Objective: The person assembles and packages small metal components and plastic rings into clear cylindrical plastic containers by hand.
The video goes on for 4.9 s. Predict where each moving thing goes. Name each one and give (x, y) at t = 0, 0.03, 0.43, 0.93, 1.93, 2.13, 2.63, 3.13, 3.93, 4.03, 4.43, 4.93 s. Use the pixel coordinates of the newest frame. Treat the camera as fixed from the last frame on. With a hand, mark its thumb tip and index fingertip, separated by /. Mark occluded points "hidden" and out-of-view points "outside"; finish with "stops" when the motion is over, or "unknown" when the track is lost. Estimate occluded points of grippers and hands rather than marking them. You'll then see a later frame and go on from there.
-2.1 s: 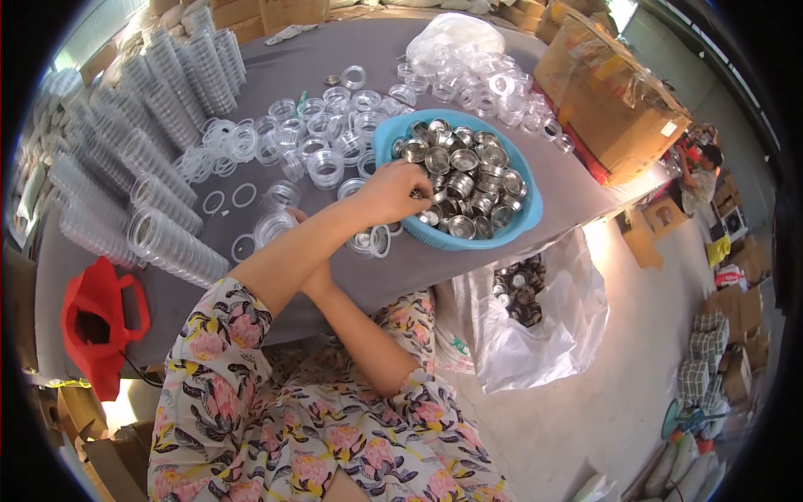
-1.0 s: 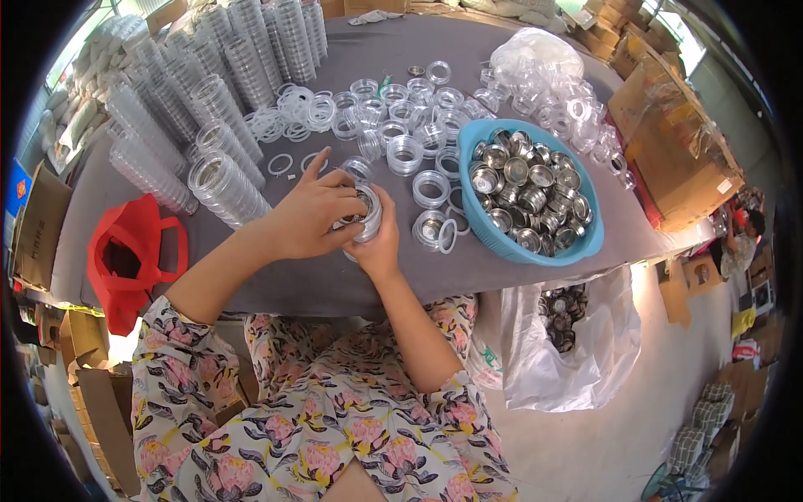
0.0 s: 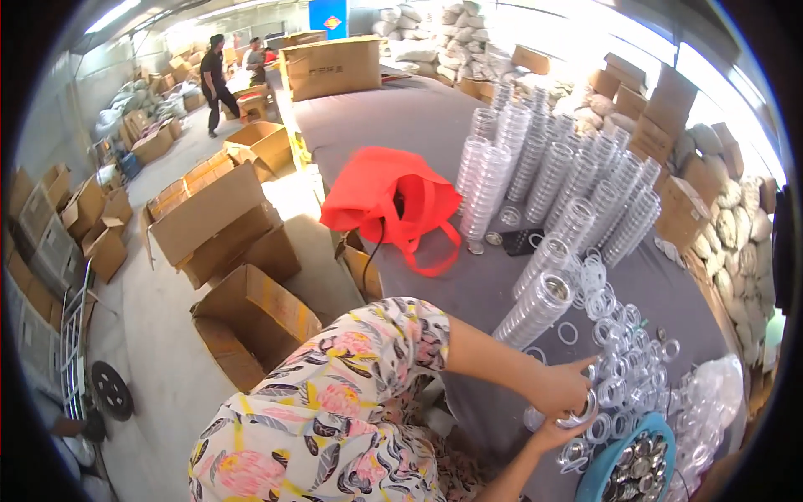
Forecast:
short stack of clear plastic lids: (552, 414) (548, 414) (560, 406) (562, 405) (556, 401) (563, 383) (558, 380) (557, 404) stops
small metal cup: (580, 408) (577, 409) (606, 381) (571, 284) hidden hidden hidden hidden hidden hidden hidden hidden
small metal cup: hidden hidden hidden hidden hidden hidden (604, 473) (605, 412) (568, 401) (569, 403) (568, 404) (579, 280)
left hand: (556, 416)/(556, 411) (558, 415)/(558, 411) (602, 381)/(603, 379) (565, 306)/(564, 301) (556, 351)/(588, 342) (569, 448)/(600, 445) (594, 482)/(598, 477) (588, 418)/(596, 415) (546, 408)/(563, 408) (551, 411)/(568, 409) (550, 408)/(555, 406) (584, 280)/(597, 273)
right hand: (558, 401)/(597, 405) (560, 400)/(597, 405) (559, 400)/(594, 402) (563, 399)/(595, 401) (537, 393)/(578, 395) (540, 390)/(578, 392) (536, 386)/(567, 383) (537, 389)/(579, 393) (539, 392)/(581, 393) (539, 393)/(580, 394) (539, 393)/(580, 395) (532, 397)/(573, 399)

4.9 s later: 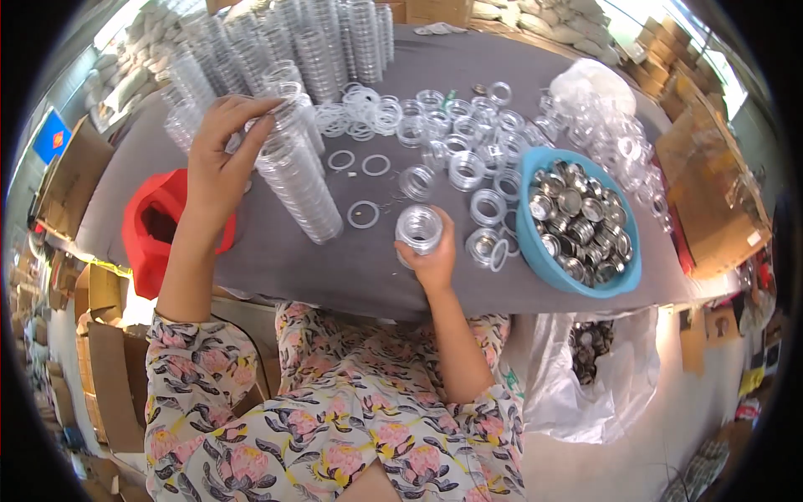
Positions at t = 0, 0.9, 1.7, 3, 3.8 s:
short stack of clear plastic lids: (418, 231) (399, 221) (403, 228) (394, 216) (418, 232)
small metal cup: hidden hidden (429, 214) (390, 206) (264, 126)
left hand: (276, 130)/(283, 112) (527, 270)/(546, 247) (451, 215)/(459, 205) (387, 206)/(387, 200) (266, 138)/(271, 118)
right hand: (393, 244)/(431, 211) (384, 238)/(418, 207) (380, 230)/(425, 199) (372, 230)/(416, 192) (393, 242)/(429, 212)

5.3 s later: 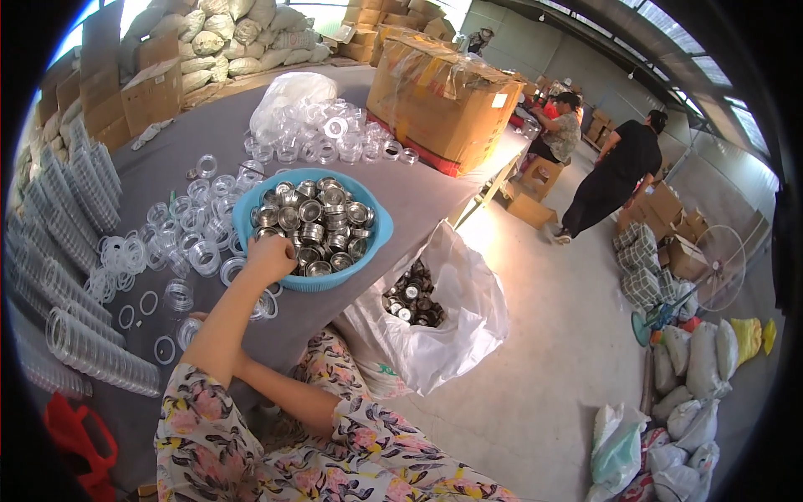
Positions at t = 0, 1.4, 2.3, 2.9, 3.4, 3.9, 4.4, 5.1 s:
small metal cup: (272, 237) (182, 343) (51, 323) hidden hidden hidden hidden hidden
small metal cup: hidden hidden hidden (304, 262) (297, 248) (189, 336) (191, 341) (199, 340)
left hand: (294, 268)/(289, 261) (175, 355)/(176, 345) (74, 348)/(60, 328) (309, 278)/(302, 271) (302, 251)/(309, 242) (180, 337)/(177, 324) (196, 357)/(191, 343) (207, 359)/(205, 352)

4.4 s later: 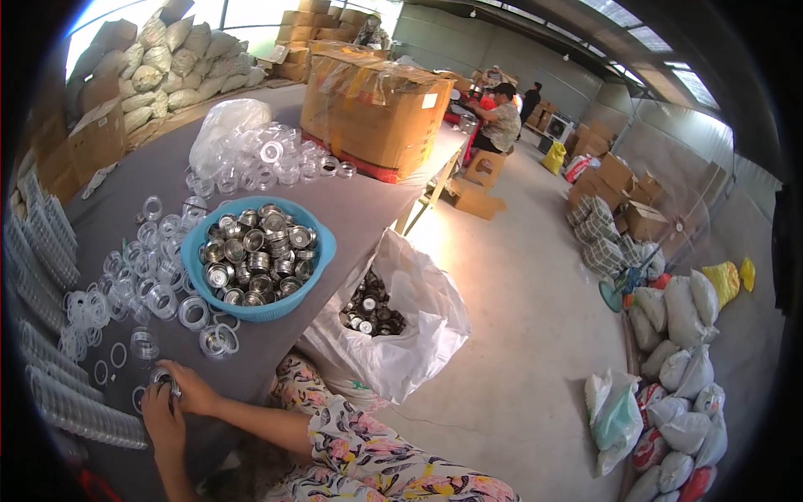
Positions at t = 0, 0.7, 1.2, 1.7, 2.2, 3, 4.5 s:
short stack of clear plastic lids: (164, 384) (175, 384) (176, 383) (174, 382) (167, 388) (186, 359) (170, 394)
small metal cup: (164, 384) (172, 381) (136, 381) hidden hidden hidden hidden
small metal cup: hidden hidden hidden hidden hidden (175, 354) (169, 393)
left hand: (172, 400)/(165, 386) (183, 400)/(179, 393) (133, 399)/(132, 388) unknown
right hand: (171, 398)/(159, 360) (182, 400)/(167, 357) (179, 405)/(169, 361) (176, 405)/(167, 361) (175, 399)/(163, 366) (183, 408)/(169, 374) (183, 411)/(166, 373)

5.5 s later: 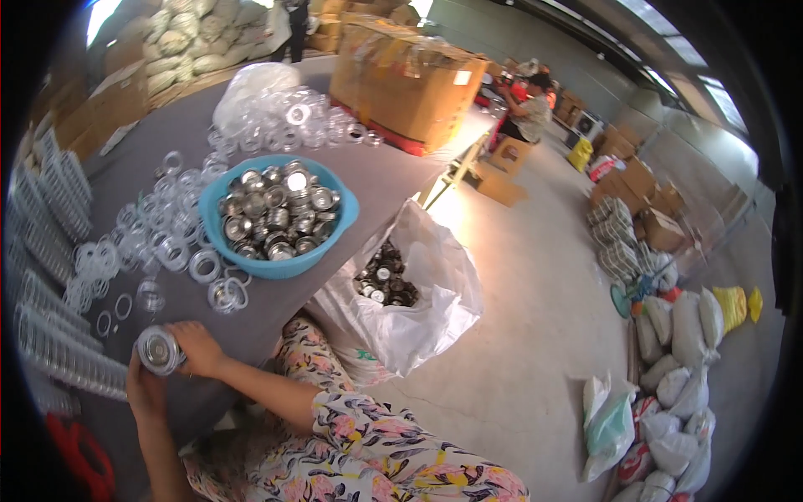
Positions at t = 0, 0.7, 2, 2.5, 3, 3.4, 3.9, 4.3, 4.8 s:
short stack of clear plastic lids: hidden (188, 340) (181, 341) (185, 339) (187, 341) (160, 351) hidden hidden hidden
small metal cup: hidden hidden (299, 237) (183, 331) (187, 341) (158, 352) hidden hidden hidden
right hand: (181, 365)/(169, 322) (191, 359)/(182, 317) (179, 353)/(177, 313) (191, 333)/(182, 312) (197, 320)/(190, 306) (210, 303)/(201, 295) (198, 318)/(191, 316) (198, 321)/(192, 319) (99, 335)/(86, 282)

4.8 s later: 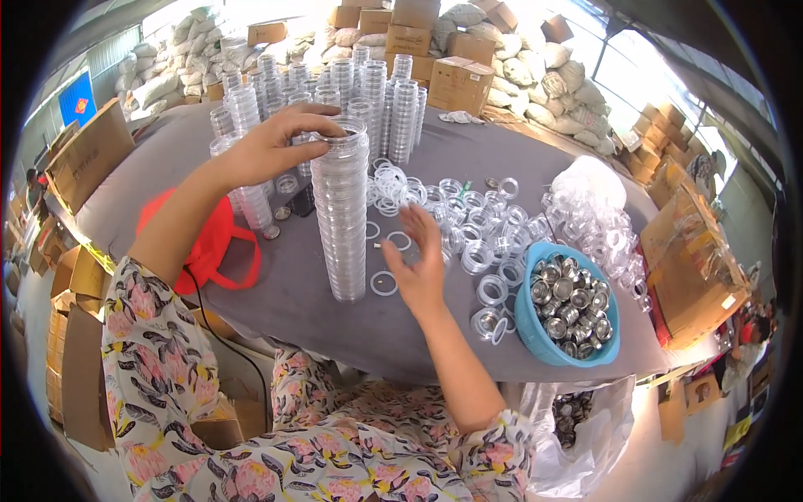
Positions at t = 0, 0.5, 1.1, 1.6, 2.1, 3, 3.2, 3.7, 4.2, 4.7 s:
tall stack of assembled clear lids: (341, 211) (340, 209) (336, 194) (356, 184) (352, 175) stops
stack of clear plastic lids: (251, 198) (251, 198) (251, 198) (251, 198) (244, 173) (236, 203) (249, 212) (362, 271) (450, 289) (433, 273)
left hand: (319, 154)/(335, 138) (310, 172)/(326, 142) (320, 159)/(333, 122) (336, 143)/(349, 104) (264, 195)/(228, 185) (261, 239)/(244, 224) (268, 257)/(252, 232) (357, 335)/(357, 296) (404, 332)/(412, 296) (376, 256)/(387, 263)
right hand: (381, 247)/(411, 208) (316, 221)/(363, 170) (332, 273)/(365, 242) (339, 257)/(374, 226) (392, 332)/(416, 299) (376, 350)/(391, 321) (299, 300)/(325, 245) (318, 289)/(388, 219) (423, 293)/(485, 257) (415, 292)/(476, 254)

